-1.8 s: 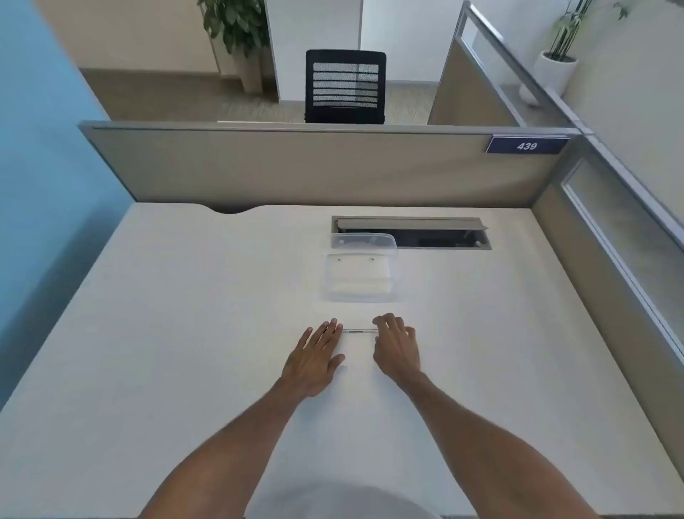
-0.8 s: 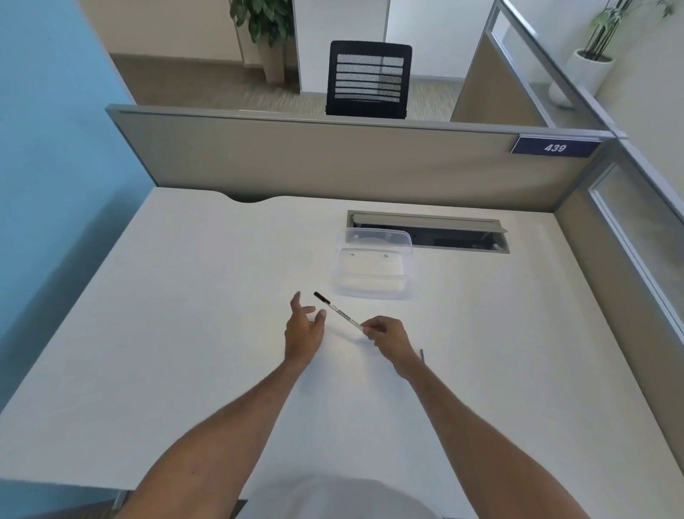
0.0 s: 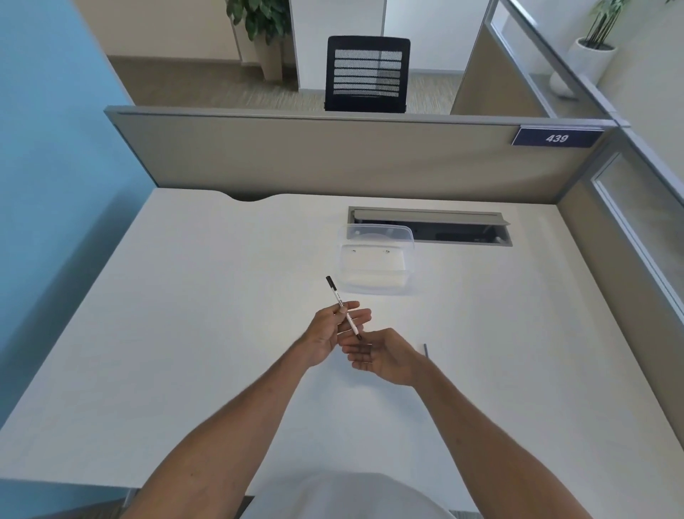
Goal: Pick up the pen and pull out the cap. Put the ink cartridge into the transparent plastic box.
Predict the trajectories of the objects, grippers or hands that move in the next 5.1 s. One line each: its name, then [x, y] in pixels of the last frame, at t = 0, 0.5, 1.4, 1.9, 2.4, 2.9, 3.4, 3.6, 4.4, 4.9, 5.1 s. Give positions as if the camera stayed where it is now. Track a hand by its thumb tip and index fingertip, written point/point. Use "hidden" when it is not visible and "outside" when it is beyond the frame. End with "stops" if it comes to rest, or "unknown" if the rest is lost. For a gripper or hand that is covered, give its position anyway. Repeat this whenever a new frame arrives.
white pen with black end: [344, 307] [335, 304] [330, 310] [325, 310] [323, 313] [320, 315] [319, 312] [326, 304] [308, 282] [295, 300] [287, 307]
short dark pen cap: hidden hidden hidden [354, 330] [379, 321] [397, 319] hidden hidden hidden [396, 322] [396, 322]
left hand: [345, 312]/[356, 313] [341, 307]/[348, 309] [335, 312]/[340, 312] [329, 316]/[333, 312] [329, 319]/[327, 313] [324, 321]/[327, 316] [326, 319]/[328, 315] [329, 313]/[331, 314] [312, 291]/[313, 287] [295, 301]/[301, 298] [288, 307]/[294, 305]
right hand: [359, 338]/[345, 345] [354, 327]/[351, 342] [371, 332]/[361, 333] [367, 334]/[364, 336] [390, 328]/[386, 328] [406, 328]/[408, 328] [400, 315]/[408, 323] [404, 315]/[407, 323] [393, 317]/[395, 326] [363, 331]/[354, 331] [347, 334]/[339, 334]

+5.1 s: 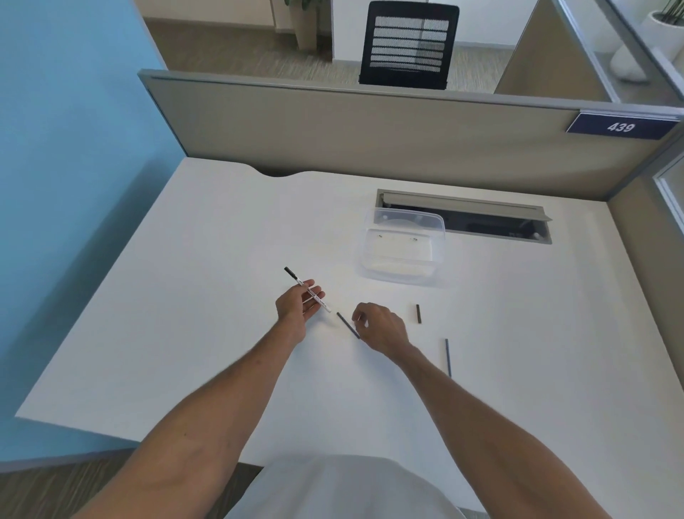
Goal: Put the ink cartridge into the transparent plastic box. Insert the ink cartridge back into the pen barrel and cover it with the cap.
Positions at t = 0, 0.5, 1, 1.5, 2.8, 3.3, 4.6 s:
white pen with black end: [308, 289] [300, 293] [315, 281] [330, 268] [344, 287] [382, 315] [381, 308]
thin dark ink cartridge: [348, 325] [343, 316] [350, 309] [385, 234] [368, 242] stops
left hand: [309, 289]/[315, 287] [304, 293]/[310, 292] [317, 283]/[322, 282] [331, 270]/[338, 269] [347, 289]/[352, 288] [384, 324]/[386, 315] [386, 317]/[387, 309]
right hand: [367, 322]/[358, 321] [346, 319]/[353, 316] [355, 308]/[354, 311] [393, 233]/[389, 237] [429, 282]/[423, 284] [459, 347]/[470, 352] [460, 362]/[458, 364]

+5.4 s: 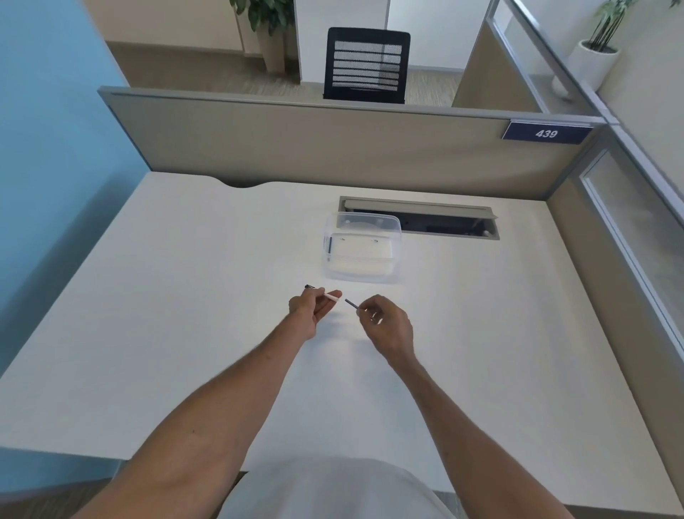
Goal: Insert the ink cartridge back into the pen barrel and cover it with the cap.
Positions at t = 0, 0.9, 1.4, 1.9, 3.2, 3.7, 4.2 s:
short dark pen cap: [380, 309] [380, 309] [380, 309] [380, 309] [380, 309] [379, 311] [366, 302]
thin dark ink cartridge: [358, 307] [346, 307] [351, 306] [341, 298] hidden hidden hidden
right hand: [363, 314]/[363, 314] [352, 312]/[353, 312] [356, 311]/[357, 304] [350, 304]/[353, 295] [397, 319]/[390, 309] [392, 315]/[392, 315] [377, 308]/[374, 303]

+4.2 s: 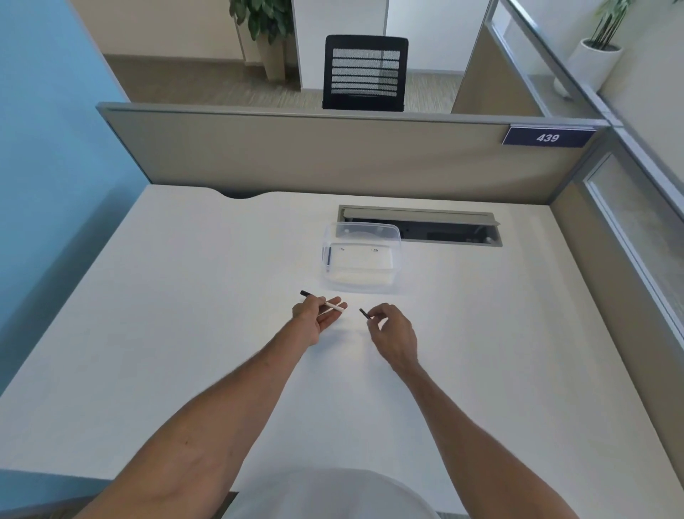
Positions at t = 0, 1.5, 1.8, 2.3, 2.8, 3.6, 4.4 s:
white pen with black end: [323, 301] [315, 305] [316, 305] [312, 300] [321, 307] [355, 303] [384, 317]
short dark pen cap: [366, 315] [344, 320] [346, 321] [344, 317] [347, 321] hidden [416, 299]
left hand: [328, 304]/[328, 301] [321, 310]/[323, 306] [322, 310]/[324, 306] [320, 305]/[322, 301] [326, 309]/[328, 305] [330, 305]/[336, 308] [357, 340]/[364, 336]
right hand: [377, 321]/[373, 316] [355, 327]/[354, 322] [352, 325]/[351, 318] [350, 322]/[349, 308] [344, 320]/[348, 314] [381, 303]/[380, 303] [421, 293]/[399, 310]

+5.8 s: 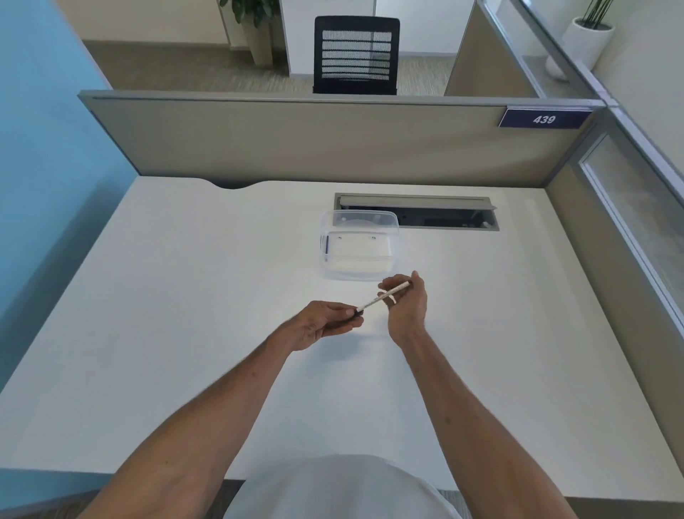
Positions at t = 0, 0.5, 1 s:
white pen with black end: [379, 299] [358, 309] [355, 312]
left hand: [351, 313]/[356, 315] [332, 315]/[332, 312] [330, 312]/[333, 306]
right hand: [409, 274]/[395, 284] [385, 311]/[382, 308] [383, 315]/[379, 309]

